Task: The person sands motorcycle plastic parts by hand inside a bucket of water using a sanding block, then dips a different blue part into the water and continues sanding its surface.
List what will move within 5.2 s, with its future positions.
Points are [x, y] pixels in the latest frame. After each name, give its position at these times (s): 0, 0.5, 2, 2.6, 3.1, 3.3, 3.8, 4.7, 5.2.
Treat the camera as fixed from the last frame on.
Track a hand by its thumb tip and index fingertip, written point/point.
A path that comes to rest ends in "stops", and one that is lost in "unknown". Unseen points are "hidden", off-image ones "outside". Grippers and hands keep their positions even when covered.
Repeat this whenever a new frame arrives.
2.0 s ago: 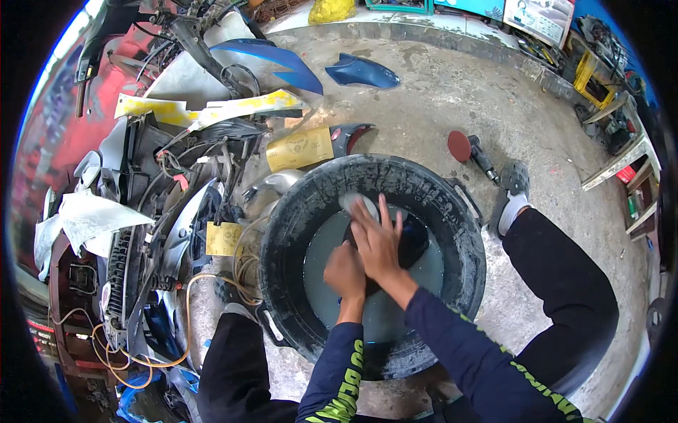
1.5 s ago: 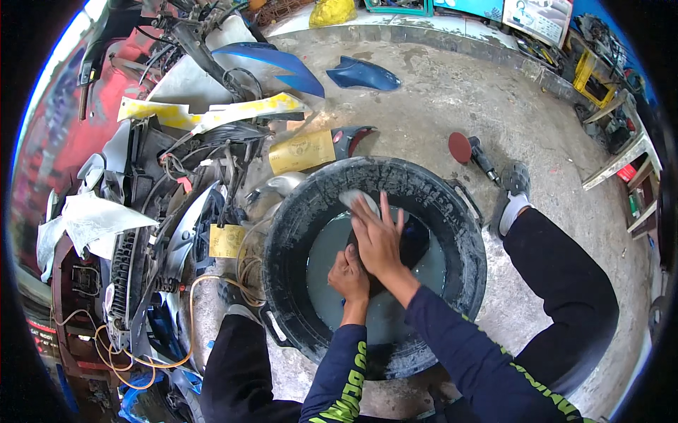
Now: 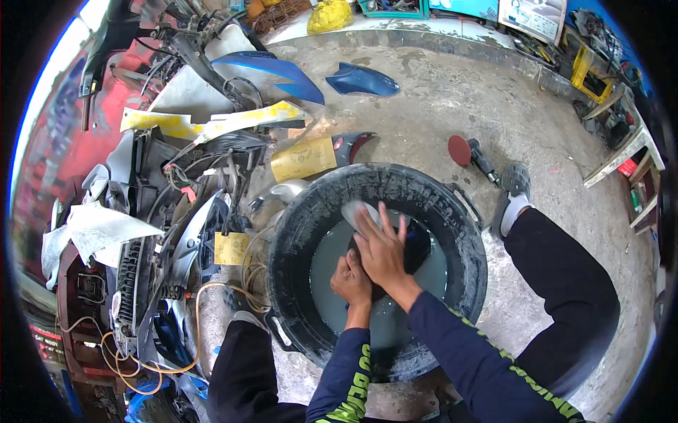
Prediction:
dark blue-black plastic motorcycle panel: [394, 249] [398, 250] [398, 252] [399, 253] [400, 251] [399, 253] [391, 252] [362, 239] [355, 252]
round red sandpaper disc with white backing: [360, 216] [364, 218] [361, 212] [353, 224] [353, 216] [357, 232] [370, 203] [393, 265] [411, 268]
left hand: [349, 249]/[355, 265] [350, 250]/[355, 263] [357, 253]/[359, 266] [356, 256]/[359, 269] [363, 257]/[362, 260] [352, 252]/[355, 264] [351, 247]/[355, 263] [332, 237]/[333, 237] [318, 251]/[322, 252]
right hand: [356, 237]/[355, 213] [361, 241]/[361, 216] [359, 232]/[363, 208] [350, 244]/[350, 221] [346, 238]/[348, 215] [356, 252]/[356, 229] [366, 212]/[366, 200] [398, 260]/[394, 253] [417, 255]/[415, 251]

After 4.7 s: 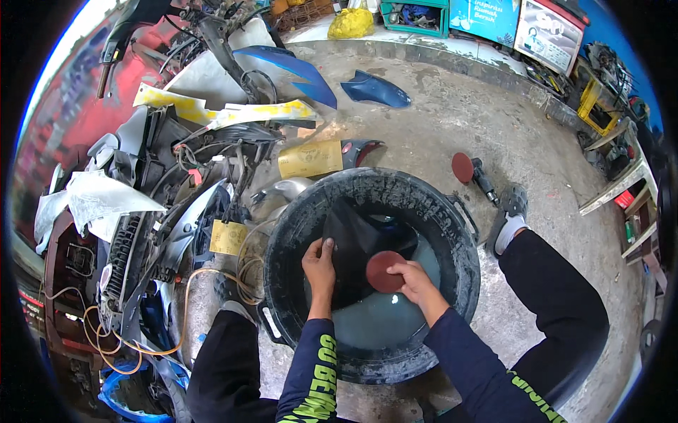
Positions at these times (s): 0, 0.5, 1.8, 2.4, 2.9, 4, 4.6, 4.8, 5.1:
dark blue-black plastic motorcycle panel: [358, 243] [350, 256] [327, 210] [333, 231] [317, 237] [342, 235] [344, 233] [339, 228] [341, 226]
round red sandpaper disc with white backing: [386, 272] [402, 277] [328, 253] [367, 241] [341, 258] [383, 243] [390, 246] [383, 243] [382, 238]
left hand: [329, 239]/[330, 239] [314, 250]/[318, 252] [344, 252]/[343, 237] [323, 249]/[342, 242] [300, 265]/[320, 243] [343, 271]/[358, 251] [335, 275]/[353, 250] [339, 269]/[351, 243] [333, 264]/[353, 237]
right hand: [391, 267]/[387, 261] [409, 265]/[407, 261] [343, 264]/[322, 256] [372, 258]/[364, 241] [356, 267]/[345, 255] [388, 265]/[375, 250] [394, 265]/[374, 254] [393, 261]/[371, 247] [389, 261]/[371, 246]

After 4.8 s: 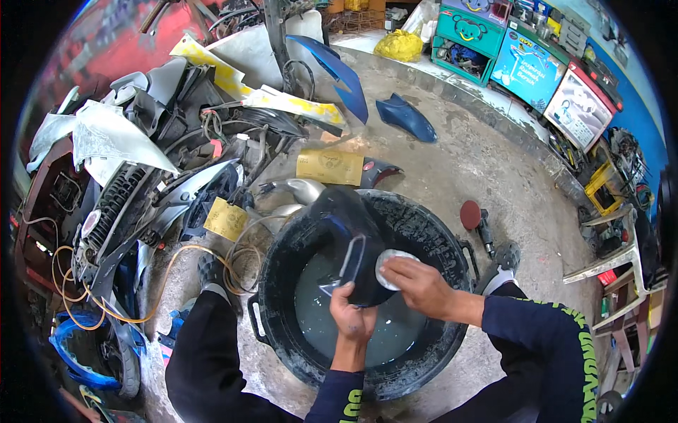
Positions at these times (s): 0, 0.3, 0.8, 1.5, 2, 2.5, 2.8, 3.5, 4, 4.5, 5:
round red sandpaper disc with white backing: [395, 269] [396, 263] [391, 262] [378, 282] [380, 278] [383, 271] [389, 267] [387, 251] [386, 253] [379, 251] [380, 249]
left hand: [346, 283]/[364, 260] [341, 277]/[366, 255] [342, 275]/[370, 257] [350, 281]/[381, 270] [347, 279]/[372, 263] [337, 277]/[363, 257] [340, 276]/[363, 255] [341, 279]/[363, 257] [336, 284]/[357, 260] stops
right hand: [400, 288]/[385, 269] [396, 287]/[384, 269] [393, 281]/[383, 265] [384, 303]/[373, 291] [386, 299]/[373, 286] [388, 293]/[374, 277] [392, 293]/[379, 275] [396, 265]/[382, 255] [392, 274]/[381, 263] [386, 266]/[375, 256] [383, 267]/[372, 245]

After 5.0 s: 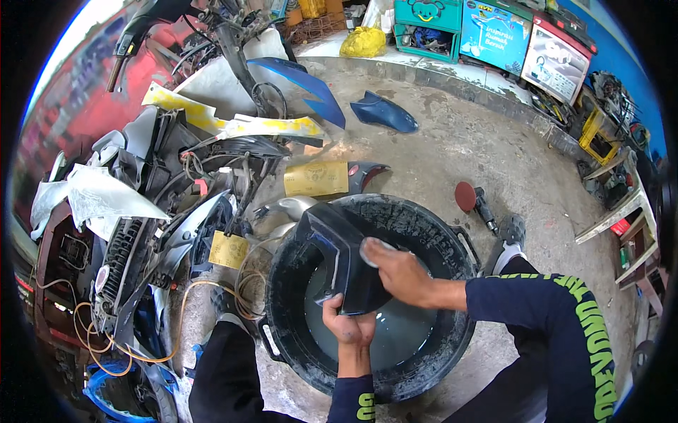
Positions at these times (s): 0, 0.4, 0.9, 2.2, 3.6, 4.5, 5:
round red sandpaper disc with white backing: [374, 252] [366, 266] [376, 253] [372, 251] [369, 250] [367, 246] [363, 261]
right hand: [381, 269]/[366, 249] [375, 283]/[355, 267] [386, 271]/[364, 252] [386, 260]/[366, 240] [373, 270]/[356, 250] [374, 270]/[357, 252] [368, 276]/[354, 267]

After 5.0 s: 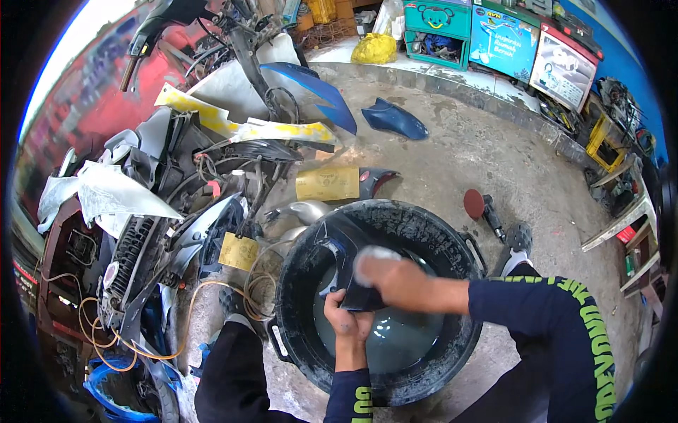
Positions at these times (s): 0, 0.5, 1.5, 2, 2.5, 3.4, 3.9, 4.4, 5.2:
dark blue-black plastic motorcycle panel: [353, 258] [358, 252] [356, 259] [356, 255] [355, 257] [357, 260] [359, 259] [363, 265] [368, 267]
round red sandpaper disc with white backing: [374, 264] [367, 284] [381, 264] [372, 294] [378, 270] [378, 261] [365, 308] [382, 253] [383, 248]
left hand: [340, 290]/[360, 270] [341, 290]/[359, 270] [342, 291]/[363, 271] [328, 287]/[370, 276] [336, 289]/[359, 263] [339, 298]/[359, 269] [331, 302]/[363, 283] [338, 299]/[359, 271] [353, 304]/[367, 270]
right hand: [378, 279]/[365, 270] [374, 299]/[357, 289] [387, 286]/[372, 271] [373, 319]/[363, 304] [377, 293]/[371, 277] [390, 275]/[375, 265] [375, 327]/[357, 317] [395, 268]/[380, 258] [401, 265]/[384, 249]

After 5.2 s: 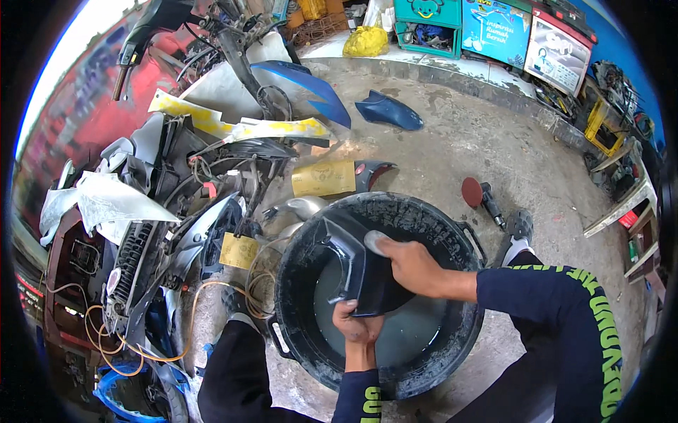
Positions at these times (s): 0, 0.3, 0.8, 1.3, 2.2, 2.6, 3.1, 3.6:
dark blue-black plastic motorcycle panel: [363, 262] [377, 278] [374, 275] [368, 301] [383, 288] stops
round red sandpaper disc with white backing: [377, 242] [376, 250] [365, 248] [367, 283] [381, 282] [393, 263] [397, 261] [389, 265]
left hand: [349, 300]/[362, 265] [330, 288]/[366, 265] [352, 312]/[368, 280] [354, 296]/[369, 279] [372, 305]/[389, 288] [377, 302]/[395, 286] [372, 297]/[394, 282] [370, 293]/[392, 281]
right hand: [396, 259]/[379, 244] [398, 257]/[374, 248] [387, 257]/[364, 248] [386, 293]/[366, 288] [393, 289]/[381, 281] [401, 278]/[392, 271] stops

